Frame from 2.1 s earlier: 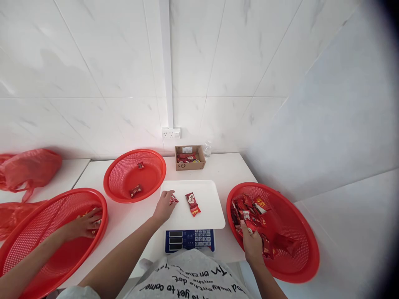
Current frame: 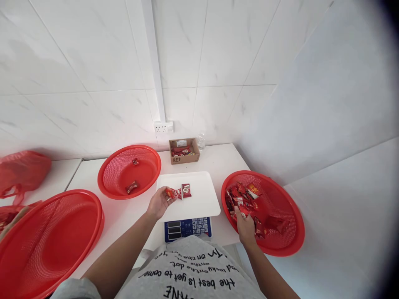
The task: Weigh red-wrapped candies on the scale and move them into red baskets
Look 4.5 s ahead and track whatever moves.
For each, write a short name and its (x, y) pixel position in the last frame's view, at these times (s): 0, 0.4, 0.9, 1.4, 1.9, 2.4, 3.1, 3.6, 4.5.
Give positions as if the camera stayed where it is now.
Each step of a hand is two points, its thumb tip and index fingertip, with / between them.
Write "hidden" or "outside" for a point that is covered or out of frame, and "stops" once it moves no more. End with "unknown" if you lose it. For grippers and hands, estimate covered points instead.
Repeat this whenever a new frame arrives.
red and white candy packet: (178, 194) (178, 194) (181, 191) (181, 186) (184, 198) (187, 204) (139, 177) (138, 174) (138, 174)
red and orange candy packet: (170, 194) hidden hidden hidden hidden hidden hidden (139, 178) (139, 178)
dark red candy packet with white emblem: (186, 190) (186, 190) (186, 190) (188, 193) (197, 200) (195, 199) hidden hidden (181, 199)
red candy packet with round logo: (244, 211) (244, 212) (244, 210) (244, 211) (219, 201) (214, 202) (218, 205) (218, 209) (194, 192)
left hand: (167, 185)/(171, 193) (177, 199)/(178, 188) (180, 195)/(178, 191) (184, 191)/(182, 189) (194, 196)/(189, 198) (197, 205)/(195, 204) (141, 171)/(141, 174) (160, 181)/(160, 181) (185, 205)/(184, 192)
right hand: (236, 207)/(232, 213) (236, 207)/(232, 213) (236, 206)/(232, 213) (236, 206)/(232, 213) (211, 203)/(212, 200) (201, 204)/(204, 202) (207, 206)/(211, 204) (208, 209)/(210, 203) (201, 205)/(204, 192)

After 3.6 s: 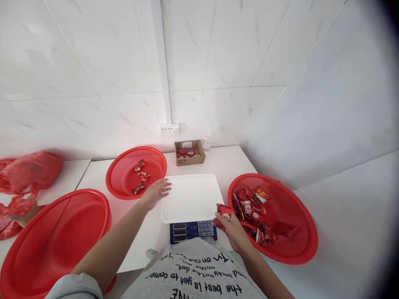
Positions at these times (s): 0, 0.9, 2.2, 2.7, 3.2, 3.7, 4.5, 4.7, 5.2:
dark red candy packet with white emblem: hidden (187, 201) (183, 191) stops
red candy packet with round logo: (224, 212) (199, 193) stops
red candy packet with white emblem: hidden hidden hidden hidden hidden hidden (213, 211) (200, 210) (190, 210)
red candy packet with white label: hidden hidden hidden hidden hidden hidden hidden (231, 221) (216, 200)
red and yellow candy packet: hidden hidden hidden hidden hidden hidden (231, 213) (223, 214) (220, 203)
left hand: (166, 182)/(166, 181) (191, 206)/(190, 194) (193, 213)/(192, 204) (196, 215)/(196, 206) (198, 215)/(198, 206) (195, 218)/(195, 209) (214, 216)/(214, 213) (201, 209)/(200, 211) (192, 215)/(194, 205)
right hand: (215, 212)/(217, 206) (207, 207)/(210, 194) (248, 209)/(245, 200) (246, 213)/(239, 199) (250, 213)/(249, 209) (241, 208)/(238, 201) (220, 216)/(219, 215) (215, 215)/(212, 214) (213, 201)/(212, 201)

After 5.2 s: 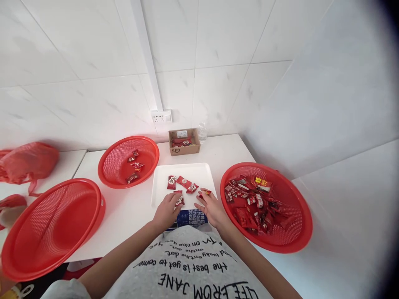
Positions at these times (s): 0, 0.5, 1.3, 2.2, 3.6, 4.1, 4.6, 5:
red plastic basket: (128, 162) (128, 162) (128, 162) (128, 162) (116, 159) (101, 176) (80, 198) (59, 220)
red plastic basket: (52, 228) (52, 228) (52, 228) (52, 228) (52, 228) (52, 228) (64, 193) (70, 175)
red candy packet with white emblem: (179, 199) hidden hidden hidden (169, 196) stops
red and yellow candy packet: (204, 193) (207, 199) (190, 188) stops
left hand: (181, 204)/(183, 194) (194, 202)/(197, 189) (189, 198)/(185, 180) (187, 194)/(188, 183) (114, 175)/(100, 175) unknown
right hand: (202, 191)/(202, 190) (202, 199)/(202, 196) (214, 200)/(214, 191) (225, 205)/(224, 196) stops

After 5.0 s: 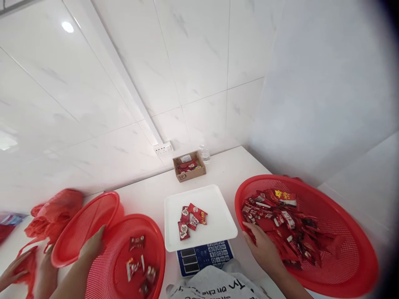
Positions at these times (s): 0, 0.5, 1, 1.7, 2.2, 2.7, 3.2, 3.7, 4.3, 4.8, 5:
red plastic basket: (86, 227) (130, 198) (136, 200) stops
dark red candy packet with white emblem: (185, 213) (185, 213) (185, 213) (185, 213) (185, 213) (185, 213) (185, 213) (185, 213) (186, 209) (151, 197) (159, 193)
red candy packet with white emblem: (184, 230) (184, 230) (184, 230) (184, 230) (184, 230) (182, 224) (182, 223) hidden hidden hidden (143, 196)
left hand: (101, 240)/(104, 226) (119, 228)/(119, 219) (129, 239)/(131, 218) (156, 217)/(153, 209) (173, 218)/(170, 209) (182, 234)/(185, 218) (179, 231)/(185, 221) (181, 219)/(185, 219) (188, 214)/(185, 210) (142, 190)/(142, 191) (171, 198)/(166, 192)

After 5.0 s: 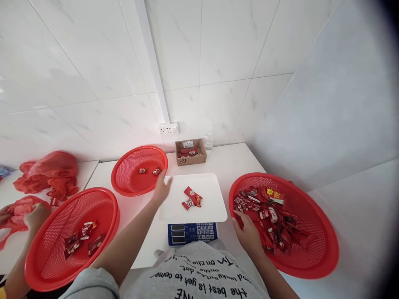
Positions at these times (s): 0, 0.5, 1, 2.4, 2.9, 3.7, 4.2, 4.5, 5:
red candy packet with round logo: (190, 193) (182, 192) (174, 192) hidden hidden hidden hidden hidden hidden
red and yellow candy packet: (198, 200) (198, 201) (171, 177) (153, 179) stops
red and white candy packet: hidden hidden hidden hidden hidden (251, 199) (216, 224) (203, 211) (190, 194)
left hand: (171, 177)/(166, 171) (201, 206)/(200, 198) (176, 176)/(174, 178) (181, 197)/(179, 195) (187, 203)/(186, 201) (191, 210)/(191, 208) (216, 229)/(216, 226) (203, 211)/(201, 205) (191, 210)/(188, 202)
right hand: (235, 219)/(233, 212) (235, 218)/(233, 211) (235, 218)/(233, 211) (248, 207)/(255, 196) (261, 225)/(260, 215) (248, 203)/(248, 203) (210, 221)/(213, 223) (233, 208)/(229, 206) (248, 215)/(252, 202)

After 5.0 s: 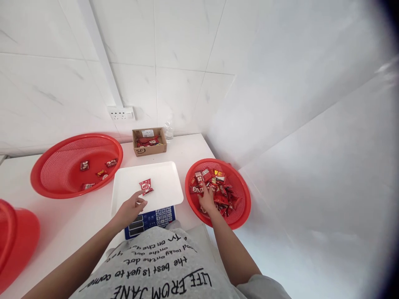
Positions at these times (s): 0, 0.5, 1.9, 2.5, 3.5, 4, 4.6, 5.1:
dark red candy packet: hidden hidden (173, 189) (153, 194) stops
left hand: (147, 200)/(145, 192) (146, 204)/(147, 199) (149, 203)/(152, 192) (152, 197)/(157, 188) (145, 207)/(148, 196) (146, 209)/(149, 199) (150, 211)/(155, 197) (151, 211)/(155, 201)
right hand: (200, 195)/(203, 184) (198, 192)/(198, 188) (176, 187)/(174, 190) (205, 196)/(207, 189) (194, 188)/(195, 181) (197, 185)/(195, 186) (181, 187)/(180, 182) (203, 206)/(201, 200)

